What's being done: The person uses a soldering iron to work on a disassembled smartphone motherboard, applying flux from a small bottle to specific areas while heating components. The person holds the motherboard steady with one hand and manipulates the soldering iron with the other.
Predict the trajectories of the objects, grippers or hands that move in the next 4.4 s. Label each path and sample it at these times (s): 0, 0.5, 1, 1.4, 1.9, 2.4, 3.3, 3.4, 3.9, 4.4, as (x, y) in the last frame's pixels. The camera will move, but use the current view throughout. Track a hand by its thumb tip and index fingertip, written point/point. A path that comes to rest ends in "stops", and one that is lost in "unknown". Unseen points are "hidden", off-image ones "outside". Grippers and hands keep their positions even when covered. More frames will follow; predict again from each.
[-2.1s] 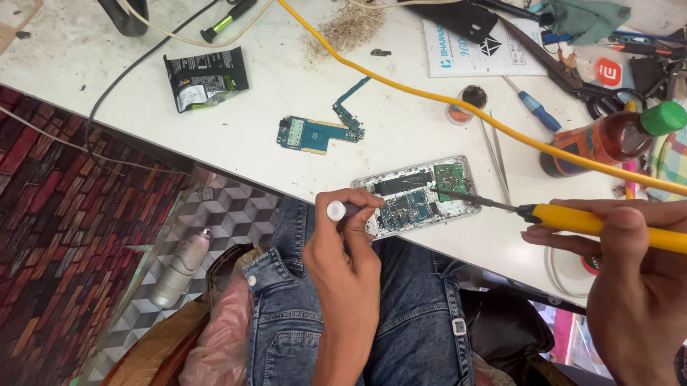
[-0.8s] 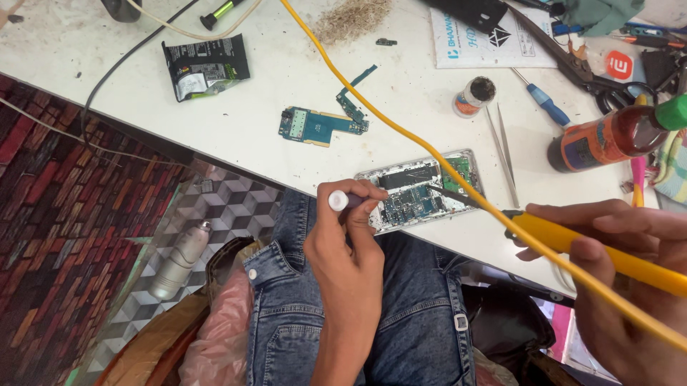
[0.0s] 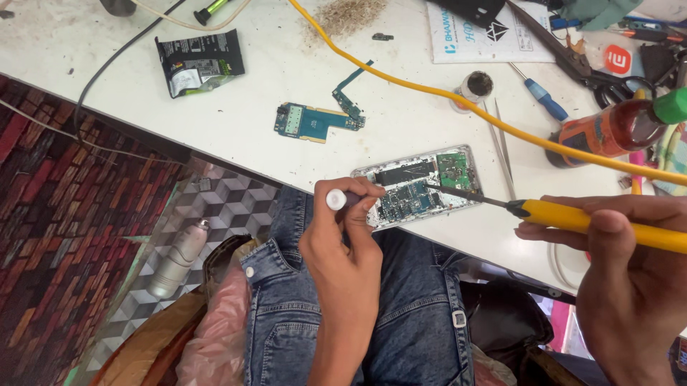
yellow soldering iron: (562, 217) (595, 202) (625, 90) (597, 97) (589, 185) (583, 181) (561, 222) (561, 222) (556, 229) (557, 230)
purple screwdriver with white cap: (343, 199) (353, 198) (342, 193) (381, 204) (416, 212) (418, 216) (402, 215) (404, 218) stops
opened smartphone with exposed motherboard: (415, 187) (416, 186) (404, 176) stops
left hand: (357, 199)/(363, 194) (359, 204)/(371, 191) (345, 201)/(360, 177) (386, 197)/(400, 180) (419, 205)/(438, 192) (415, 208)/(432, 197) (407, 215)/(418, 203) (407, 219)/(418, 206) (407, 223)/(418, 208) (404, 227)/(416, 208)
right hand: (612, 207)/(601, 201) (669, 192)/(618, 193) (686, 87)/(630, 98) (620, 102)/(609, 103) (666, 164)/(619, 175) (652, 160)/(619, 169) (534, 239)/(531, 217) (537, 243)/(533, 220) (539, 270)/(520, 242) (538, 264)/(530, 237)

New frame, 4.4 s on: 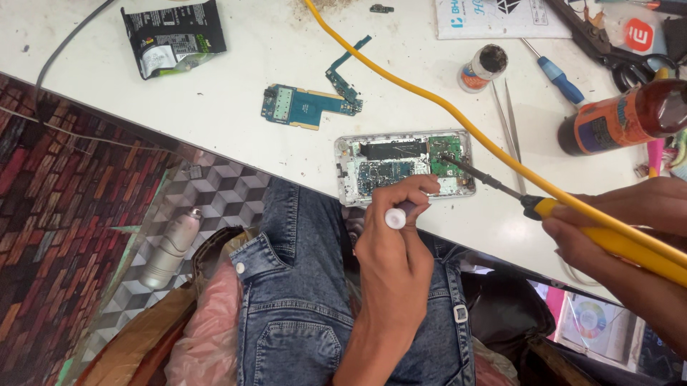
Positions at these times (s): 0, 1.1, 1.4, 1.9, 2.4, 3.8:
right hand: (553, 261)/(544, 231) (557, 260)/(546, 230) (551, 246)/(551, 216) (553, 241)/(562, 220) (551, 249)/(556, 225) (550, 243)/(559, 219)

